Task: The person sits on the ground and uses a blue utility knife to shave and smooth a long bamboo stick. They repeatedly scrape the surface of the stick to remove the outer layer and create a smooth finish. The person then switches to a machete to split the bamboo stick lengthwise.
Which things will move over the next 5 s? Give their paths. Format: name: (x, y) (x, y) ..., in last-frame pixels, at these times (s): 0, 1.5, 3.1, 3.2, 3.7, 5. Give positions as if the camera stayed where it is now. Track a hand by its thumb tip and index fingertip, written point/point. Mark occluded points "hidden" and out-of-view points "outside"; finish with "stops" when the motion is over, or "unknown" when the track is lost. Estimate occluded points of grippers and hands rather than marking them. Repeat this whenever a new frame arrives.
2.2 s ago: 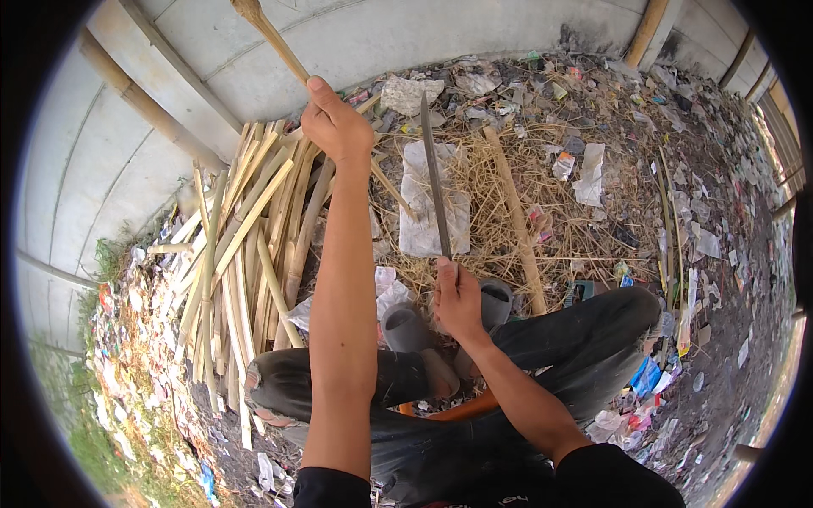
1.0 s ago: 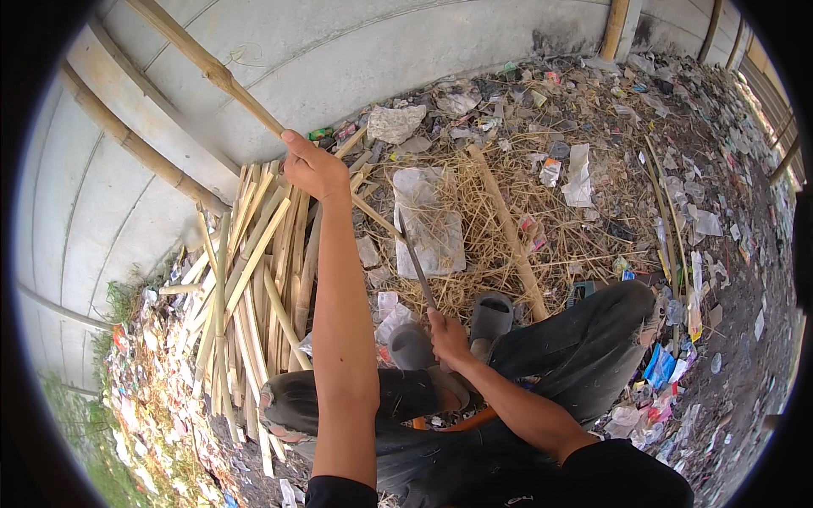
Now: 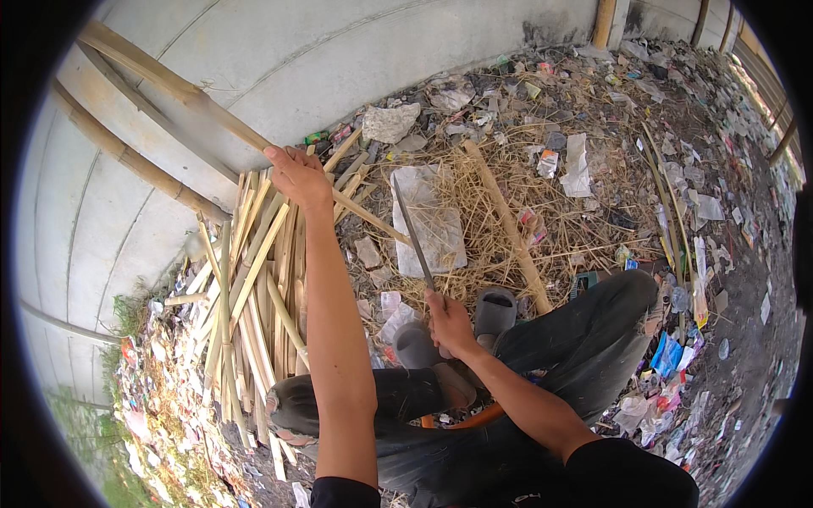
long split bamboo stick: (274, 154) (275, 160) (280, 158) (278, 156) (266, 171) (262, 179)
machete: (415, 248) (433, 227) (409, 241) (412, 255) (421, 279) (419, 232)
left hand: (259, 149)/(295, 169) (257, 149)/(293, 172) (266, 144)/(303, 170) (265, 144)/(301, 172) (251, 158)/(285, 180) (246, 165)/(284, 186)
right hand: (428, 294)/(428, 314) (433, 300)/(437, 308) (426, 308)/(426, 320) (426, 315)/(427, 324) (427, 318)/(437, 328) (425, 301)/(428, 314)

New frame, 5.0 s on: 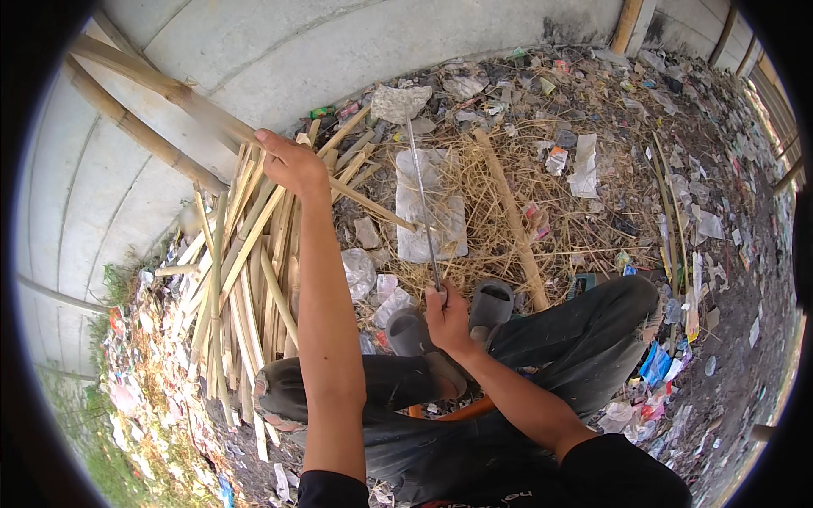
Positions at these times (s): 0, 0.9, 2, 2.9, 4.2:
long split bamboo stick: (269, 147) (275, 145) (288, 356) (347, 394) (255, 306)
machete: (426, 216) (430, 237) (654, 264) (638, 304) (638, 304)
left hand: (253, 131)/(291, 157) (257, 134)/(297, 154) (204, 454)/(213, 450) (240, 461)/(264, 448) (187, 438)/(193, 421)
right hand: (426, 287)/(428, 300) (435, 286)/(440, 306) (661, 279)/(662, 265) (502, 266)/(503, 268) (494, 438)/(472, 409)

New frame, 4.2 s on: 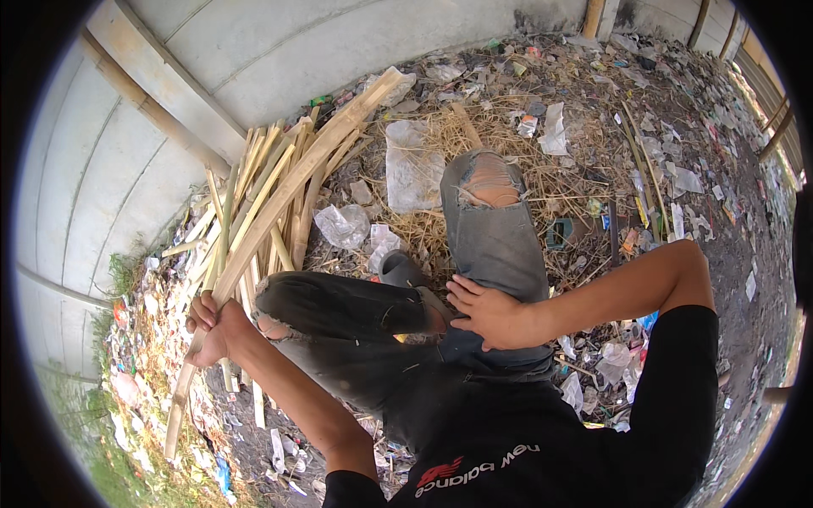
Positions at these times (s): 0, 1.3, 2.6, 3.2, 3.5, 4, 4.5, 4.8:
long split bamboo stick: (264, 221) (275, 233) (287, 307) (371, 326) (358, 308) (333, 273) (334, 265) (344, 284)
blue utility knife: (527, 318) (527, 318) (527, 318) (499, 254) (472, 199) (395, 70) (323, 209) (321, 212)
left hand: (180, 354)/(190, 327) (186, 375)/(192, 350) (262, 275)/(284, 284) (370, 259)/(359, 240) (359, 250)/(348, 236) (314, 196)/(315, 185) (323, 226)/(332, 211) (350, 233)/(339, 223)
right hand: (481, 346)/(457, 316) (407, 96)/(399, 110) (565, 280)/(569, 278) (533, 320)/(536, 308) (558, 298)/(559, 289) (426, 68)/(442, 91) (356, 232)/(379, 224) (354, 230)/(376, 216)

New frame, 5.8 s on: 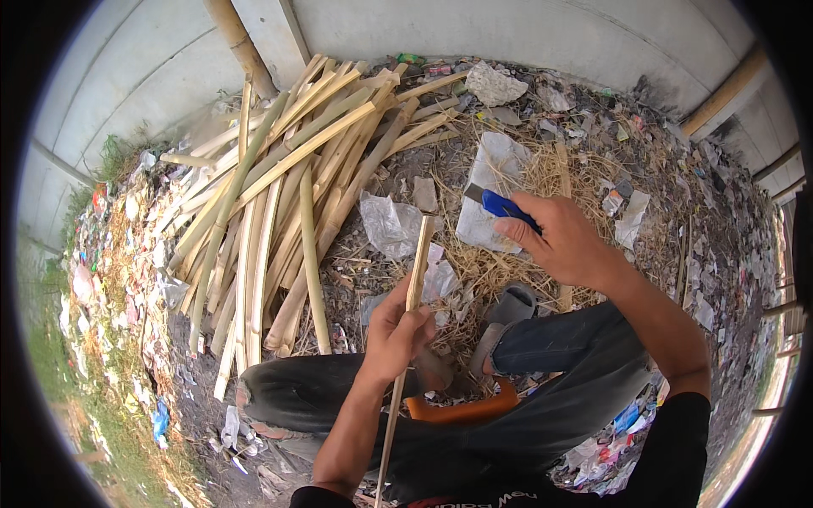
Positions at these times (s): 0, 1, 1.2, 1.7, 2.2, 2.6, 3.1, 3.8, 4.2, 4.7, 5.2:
long split bamboo stick: (403, 359) (457, 349) (466, 353) (448, 353) (438, 356) (437, 353) (435, 355) (432, 354) (431, 357) (426, 358) (432, 365)
blue utility knife: (500, 207) (534, 218) (598, 181) (489, 288) (535, 215) (481, 284) (500, 237) (492, 237) (485, 274) (490, 265) (577, 161)
left hand: (424, 307)/(423, 269) (489, 295)/(491, 276) (499, 307)/(504, 291) (474, 293)/(476, 313) (461, 293)/(477, 308) (461, 286)/(459, 316) (470, 288)/(475, 298) (465, 294)/(458, 287) (464, 296)/(456, 285) (455, 298)/(449, 278) (465, 313)/(467, 297)
right hand: (498, 223)/(517, 226) (528, 224)/(544, 237) (590, 179)/(598, 204) (486, 298)/(506, 297) (526, 226)/(543, 239) (478, 298)/(504, 294) (496, 247)/(518, 248) (490, 240)/(512, 244) (480, 286)/(502, 283) (486, 278)/(507, 277) (566, 161)/(575, 192)

